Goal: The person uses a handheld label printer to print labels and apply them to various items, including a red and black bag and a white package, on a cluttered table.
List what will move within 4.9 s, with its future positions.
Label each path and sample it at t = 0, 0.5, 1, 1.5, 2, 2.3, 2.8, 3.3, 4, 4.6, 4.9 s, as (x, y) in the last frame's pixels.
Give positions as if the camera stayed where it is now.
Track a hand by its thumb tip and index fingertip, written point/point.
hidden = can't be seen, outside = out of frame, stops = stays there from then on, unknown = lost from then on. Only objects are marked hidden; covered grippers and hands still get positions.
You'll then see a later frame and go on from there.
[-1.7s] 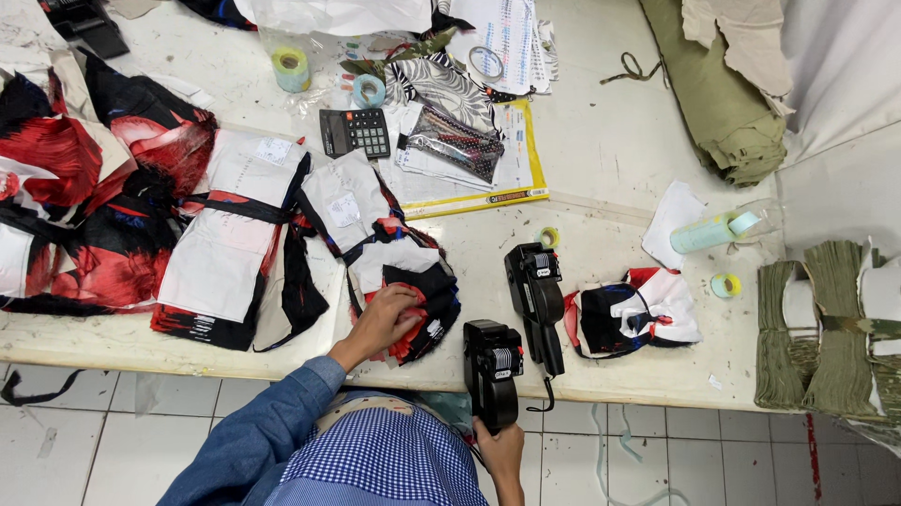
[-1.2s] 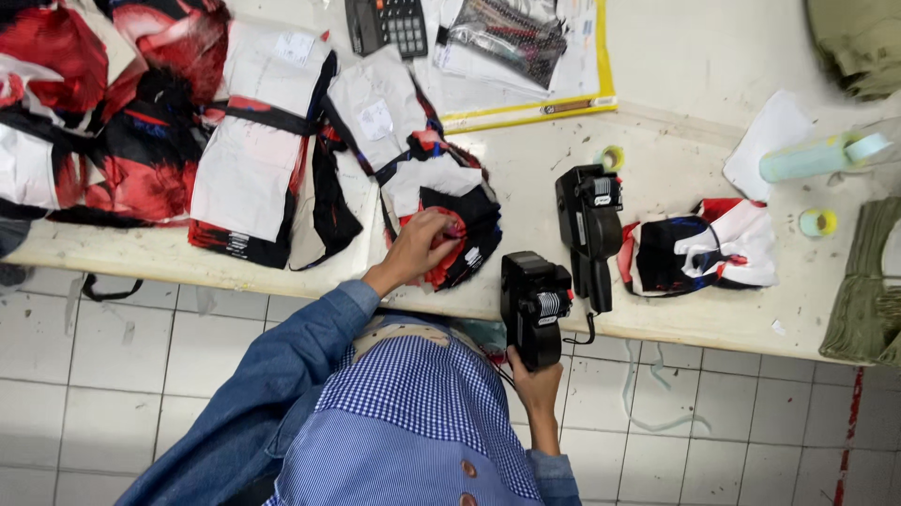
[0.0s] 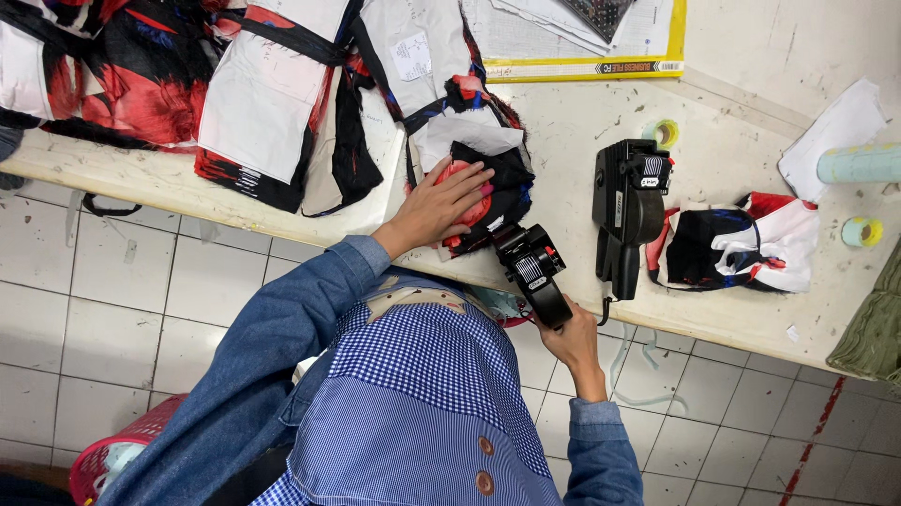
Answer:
black handheld label gun: (534, 271) (544, 270) (548, 270) (521, 278) (528, 275) (519, 271) (522, 270) (526, 269) (514, 256) (525, 267) (543, 274)
left hand: (469, 232)/(487, 191) (475, 200)/(474, 182) (502, 201)/(515, 189) (475, 207)/(490, 201) (467, 195)/(463, 194) (464, 192)/(462, 187) (463, 194)/(462, 190) (461, 199)/(463, 190) (459, 188)/(455, 186) (458, 189)/(459, 179) (468, 214)/(476, 201)
right hand: (534, 313)/(549, 309) (545, 317)/(562, 327) (546, 318)/(561, 333) (520, 321)/(535, 324) (528, 320)/(543, 314) (520, 312)/(533, 299) (524, 311)/(538, 301) (529, 312)/(540, 302) (523, 310)/(533, 296) (532, 320)/(545, 317) (535, 325)/(553, 340)

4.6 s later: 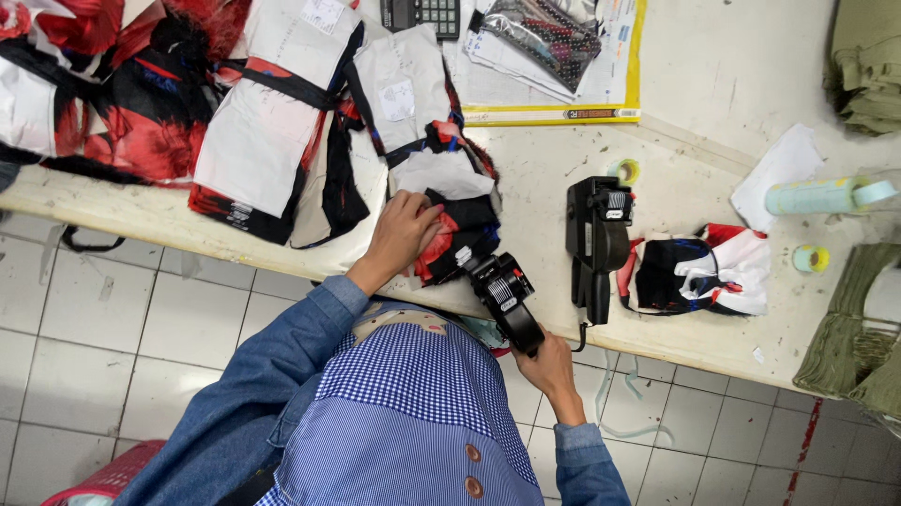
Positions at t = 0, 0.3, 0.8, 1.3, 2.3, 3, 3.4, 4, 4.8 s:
black handheld label gun: (504, 297) (521, 304) (518, 295) (512, 290) (504, 302) (503, 295) (510, 301) (504, 298) (501, 295)
left hand: (441, 225)/(441, 216) (450, 247)/(457, 236) (450, 242)/(459, 217) (438, 217)/(435, 214) (450, 245)/(449, 231) (436, 220)/(433, 217) (435, 226)/(437, 221) (436, 225)/(437, 220) (435, 236)/(434, 231)
right hand: (513, 347)/(525, 344) (515, 352)/(533, 366) (505, 341)/(517, 342) (507, 335)/(523, 351) (510, 346)/(518, 340) (504, 337)/(513, 329) (511, 343)/(520, 336) (505, 338)/(513, 330) (505, 343)/(514, 330)

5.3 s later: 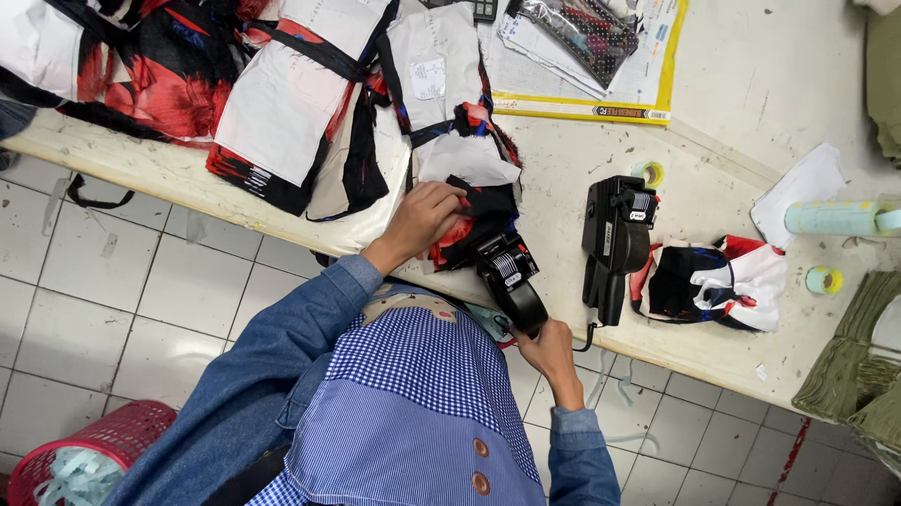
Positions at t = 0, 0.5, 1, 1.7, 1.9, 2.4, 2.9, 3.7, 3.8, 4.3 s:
black handheld label gun: (510, 277) (505, 278) (507, 277) (521, 294) (515, 283) (519, 287) (520, 294) (503, 279) (502, 272) (561, 308)
left hand: (459, 208)/(456, 207) (455, 211)/(459, 201) (459, 206)/(457, 205) (466, 230)/(461, 219) (461, 212)/(462, 205) (464, 233)/(465, 220) (457, 209)/(457, 207) (456, 222)/(462, 215) (461, 220)/(467, 215) (473, 166)/(477, 149)
right hand: (516, 324)/(532, 338) (513, 327)/(522, 327) (511, 326)/(523, 331) (517, 338)/(527, 326) (511, 324)/(521, 318) (514, 332)/(527, 328) (515, 339)/(527, 340) (503, 321)/(518, 322) (508, 324)/(520, 331) (523, 353)/(531, 343)

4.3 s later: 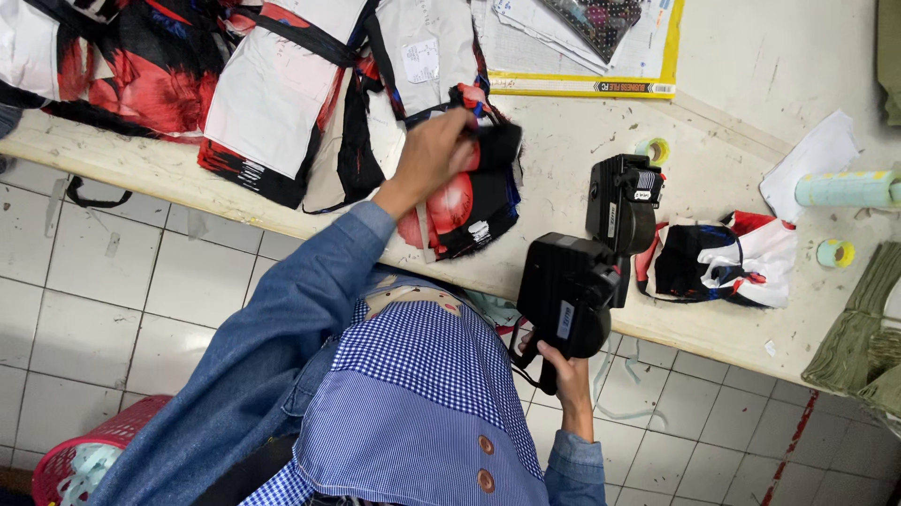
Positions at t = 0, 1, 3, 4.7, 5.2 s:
black handheld label gun: (566, 295) (597, 272) (592, 191) (506, 334) (521, 319)
left hand: (471, 152)/(474, 135) (508, 322)/(490, 319) (472, 254)/(482, 210) (486, 370)/(504, 315) (498, 355)/(511, 277)
right hand: (528, 342)/(536, 331) (568, 325)/(539, 308) unknown

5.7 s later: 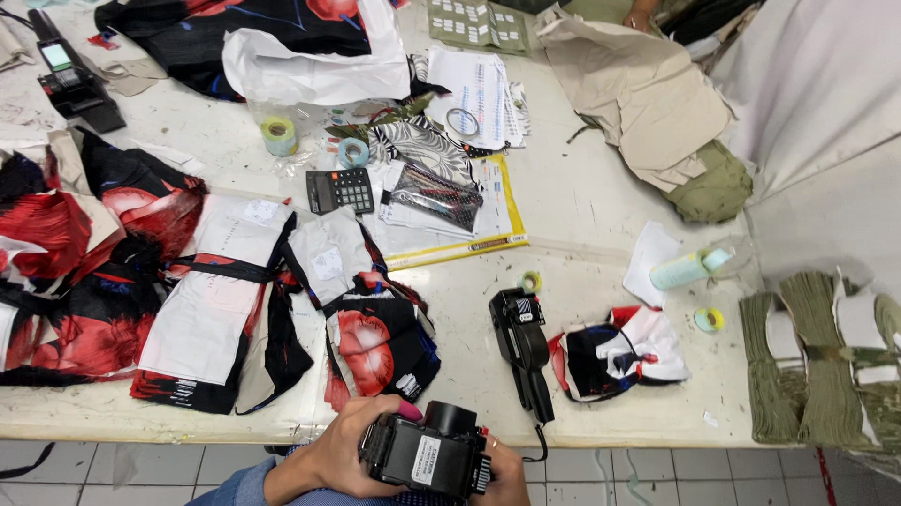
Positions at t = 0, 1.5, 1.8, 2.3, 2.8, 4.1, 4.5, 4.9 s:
black handheld label gun: (427, 453) (378, 420) (399, 424) (398, 387) (222, 349) (315, 406) (335, 447) (217, 470)
light blue label roll: (352, 153) (352, 153) (352, 153) (352, 153) (352, 153) (385, 355) (390, 372) (395, 398)
clear plastic wrapper: hidden hidden hidden hidden hidden (348, 322) (357, 364) (380, 452)
left hand: (412, 488)/(417, 418) (333, 466)/(296, 398) (356, 464)/(333, 421) (284, 452)/(265, 402) (205, 353)/(175, 306) (289, 443)/(322, 379) (313, 488)/(339, 405) (192, 491)/(274, 404)

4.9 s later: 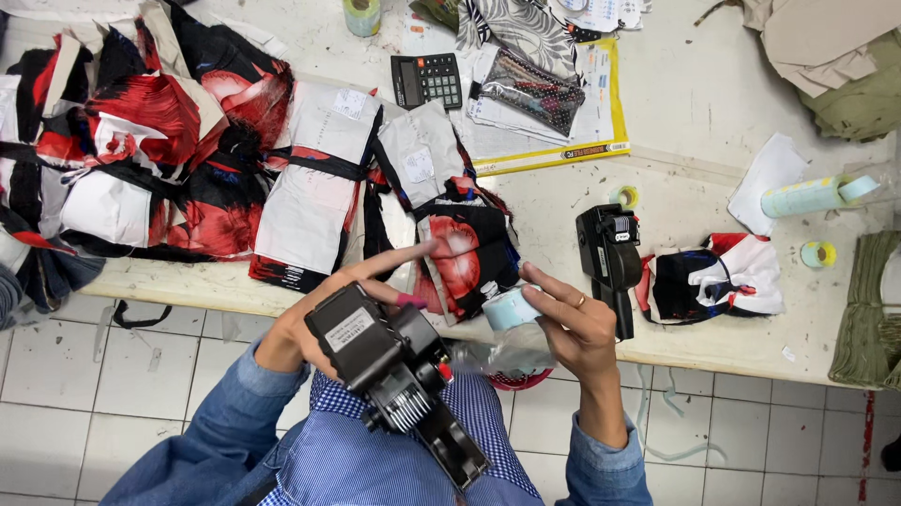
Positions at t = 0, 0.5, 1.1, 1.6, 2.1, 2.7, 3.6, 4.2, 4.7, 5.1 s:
black handheld label gun: (384, 360) (455, 378) (442, 381) (438, 399) (430, 393) (463, 398) (429, 357) (466, 383) (435, 353) (429, 345)
light blue label roll: (512, 308) (479, 292) (471, 311) (466, 316) (465, 300) (469, 296) (461, 276) (495, 305) (495, 266) (449, 275)
clear plastic wrapper: (500, 354) (552, 385) (518, 404) (531, 417) (505, 376) (545, 406) (529, 401) hidden hidden hidden
left hand: (368, 376)/(423, 307) (418, 411)/(484, 333) (412, 414)/(463, 338) (402, 424)/(462, 352) (399, 418)/(458, 338) (429, 418)/(462, 335) (395, 379)/(442, 294) (436, 419)/(480, 321) (413, 392)/(462, 301) (407, 376)/(436, 294)
right hand: (532, 301)/(520, 290) (500, 284)/(497, 291) (487, 324)/(499, 329) (492, 330)/(503, 319) (489, 308)/(475, 298) (471, 323)/(492, 327) (565, 414)/(561, 417) (525, 369)/(534, 371) (493, 285)/(494, 259) (469, 289)/(474, 266)

